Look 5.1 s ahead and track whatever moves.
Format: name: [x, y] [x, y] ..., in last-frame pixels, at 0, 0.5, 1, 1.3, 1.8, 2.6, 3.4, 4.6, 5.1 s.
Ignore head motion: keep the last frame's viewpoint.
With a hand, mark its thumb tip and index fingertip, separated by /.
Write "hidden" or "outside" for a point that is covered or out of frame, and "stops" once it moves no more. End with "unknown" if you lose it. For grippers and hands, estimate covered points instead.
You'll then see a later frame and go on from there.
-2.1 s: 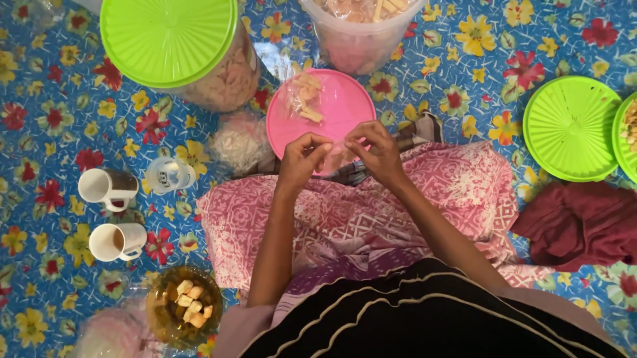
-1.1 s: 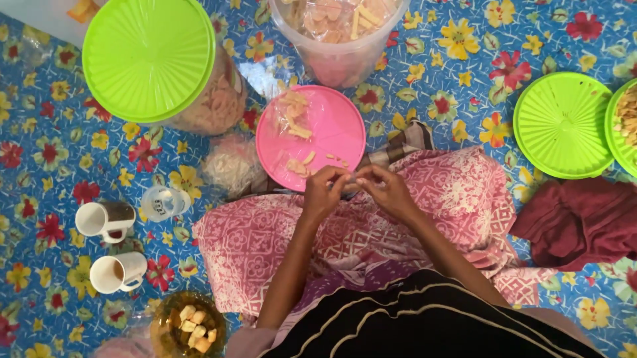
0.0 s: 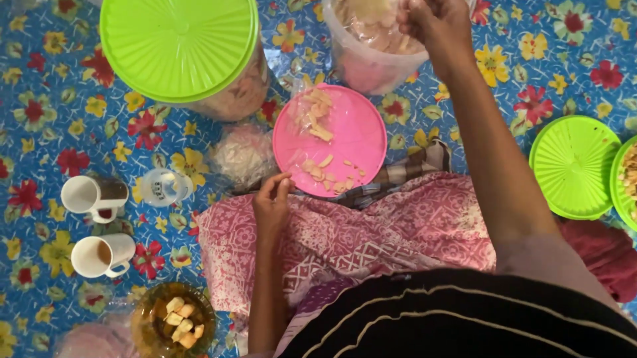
small clear snack packet: [313, 169] [313, 169] [317, 174] [363, 212] [375, 221] [395, 113] hidden hidden hidden
clear packet with round orange cracker: hidden hidden hidden [320, 113] [320, 113] [320, 113] [314, 108] [371, 207] [378, 219]
left hand: [285, 182]/[290, 174] [290, 168]/[283, 158] [306, 170]/[305, 168] [355, 212]/[359, 207] [373, 221]/[367, 219] [322, 210]/[323, 208] [295, 134]/[288, 127] [365, 204]/[365, 200] [377, 216]/[373, 218]
right hand: [408, 7]/[407, 10] [398, 148]/[395, 141] [405, 200]/[403, 189] [372, 212]/[370, 198] [383, 219]/[384, 216] [416, 116]/[416, 116] [399, 197]/[397, 190] [376, 205]/[376, 191] [388, 215]/[388, 211]

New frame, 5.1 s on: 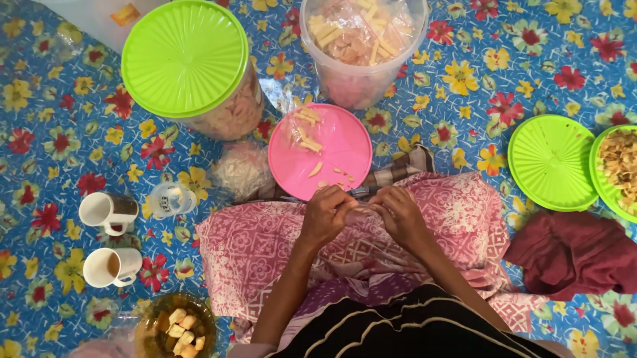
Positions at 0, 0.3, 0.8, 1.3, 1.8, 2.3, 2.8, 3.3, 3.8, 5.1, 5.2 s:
clear packet with round orange cracker: [362, 212] [358, 213] [391, 13] [381, 25] stops
clear packet of stick snacks: [311, 144] [311, 144] [311, 144] [311, 144] [308, 145] [343, 183] [349, 209] [358, 215] [344, 193] hidden hidden
left hand: [357, 204]/[354, 207] [344, 200]/[348, 202] [296, 202]/[302, 195] [282, 173]/[281, 169] [287, 147]/[281, 142] [334, 184]/[337, 181] [351, 207]/[351, 205] [351, 213]/[348, 215] [320, 196]/[323, 192] [286, 129]/[279, 127] [287, 128]/[282, 125]
right hand: [372, 208]/[371, 204] [372, 206]/[371, 205] [413, 24]/[407, 21] [372, 168]/[369, 161] [370, 191]/[366, 186] [355, 186]/[357, 168] [354, 208]/[356, 205] [370, 213]/[370, 210] [372, 181]/[364, 179] [391, 182]/[385, 176] [392, 181]/[386, 174]

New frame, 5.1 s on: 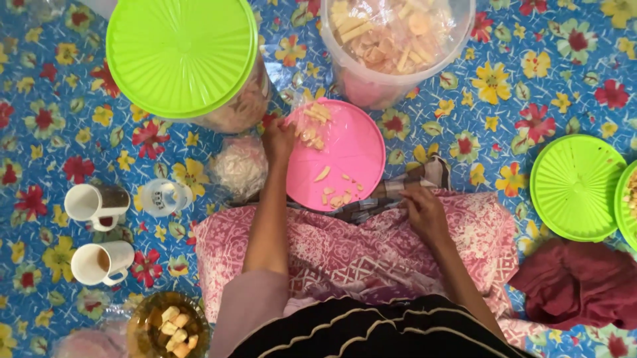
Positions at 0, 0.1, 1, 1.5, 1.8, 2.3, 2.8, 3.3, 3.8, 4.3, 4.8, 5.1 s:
clear packet of stick snacks: [316, 113] [315, 113] [355, 232] [371, 243] [372, 243] [391, 122] hidden hidden hidden hidden hidden hidden
clear packet of stick snacks: hidden hidden [317, 117] [317, 117] [317, 117] [317, 117] [317, 117] [317, 117] [322, 145] [358, 217] [360, 237] [361, 237]
left hand: [293, 124]/[285, 121] [294, 122]/[288, 118] [349, 224]/[350, 219] [363, 237]/[361, 239] [360, 238]/[359, 239] [304, 220]/[308, 214] [296, 223]/[299, 218] [297, 136]/[294, 136] [325, 143]/[326, 141] [346, 232]/[345, 231] [355, 242]/[354, 240] [356, 241]/[350, 242]
right hand: [404, 199]/[399, 193] [405, 199]/[400, 191] [362, 222]/[362, 213] [383, 237]/[384, 232] [390, 239]/[391, 237] [422, 104]/[421, 117] [408, 63]/[402, 50] [388, 209]/[381, 202] [387, 201]/[384, 192] [360, 224]/[363, 205] [364, 235]/[365, 234] [374, 235]/[376, 232]

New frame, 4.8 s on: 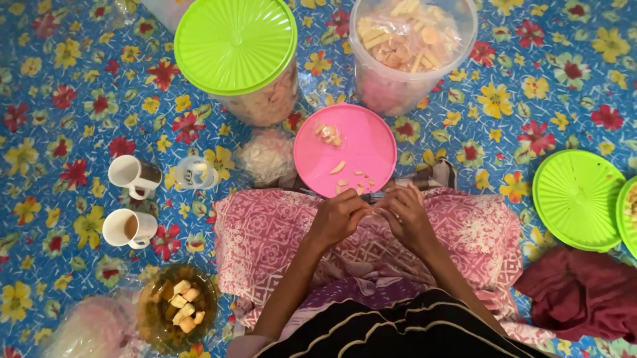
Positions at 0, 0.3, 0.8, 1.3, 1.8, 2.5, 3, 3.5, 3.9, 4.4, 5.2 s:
clear packet of stick snacks: [373, 212] [374, 213] [371, 209] [448, 22] [436, 50] stops
small clear snack packet: [328, 134] [328, 134] [328, 134] [328, 134] [328, 134] [330, 134] [368, 202] [369, 216] [374, 216] [372, 206] hidden
left hand: [369, 211]/[369, 210] [370, 209]/[364, 212] [357, 202]/[359, 202] [317, 191]/[322, 184] [315, 146]/[311, 145] [325, 141]/[320, 139] [361, 214]/[360, 201] [368, 213]/[365, 210] [370, 212]/[365, 213] [354, 198]/[356, 199] [332, 211]/[337, 207]
right hand: [377, 210]/[378, 209] [387, 210]/[388, 207] [391, 206]/[393, 204] [469, 29]/[462, 24] [398, 181]/[395, 175] [394, 197]/[390, 191] [373, 208]/[377, 185] [372, 216]/[373, 212] [381, 214]/[382, 211] [387, 199]/[383, 197] [438, 108]/[441, 93]

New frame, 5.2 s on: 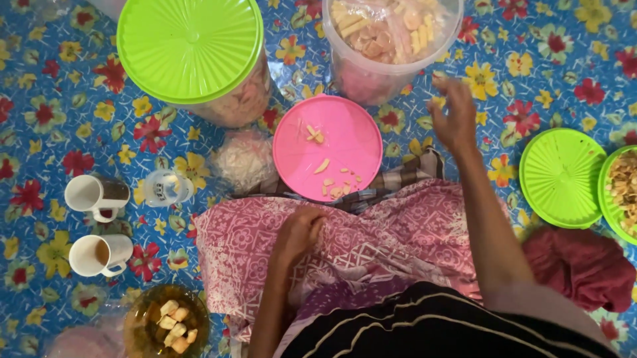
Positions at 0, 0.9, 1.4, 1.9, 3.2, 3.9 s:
clear packet of stick snacks: [315, 134] [315, 136] [351, 180] [374, 216] hidden hidden
left hand: [322, 220]/[328, 214] [306, 137]/[300, 135] [349, 177]/[351, 173] [370, 214]/[373, 206] [284, 219]/[281, 221] [238, 165]/[222, 156]
right hand: [430, 102]/[433, 85] [395, 189]/[392, 183] [392, 191]/[396, 173] [379, 213]/[380, 205] unknown

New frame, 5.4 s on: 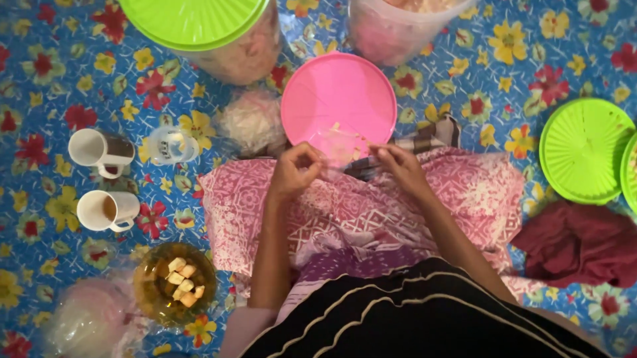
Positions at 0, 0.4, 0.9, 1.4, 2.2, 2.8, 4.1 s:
empty small clear plastic bag: [343, 151] [355, 177] [376, 168] [366, 174] [369, 172] [372, 181] [339, 149]
left hand: [321, 166]/[320, 163] [340, 184]/[339, 181] [361, 171]/[362, 164] [365, 175]/[367, 171] [365, 186]/[362, 179] [366, 195]/[365, 179] [328, 151]/[323, 141]
right hand: [378, 152]/[371, 147] [372, 173]/[368, 168] [381, 170]/[381, 167] [369, 180]/[372, 176] [382, 180]/[376, 180] [379, 189]/[371, 186] [352, 151]/[353, 144]

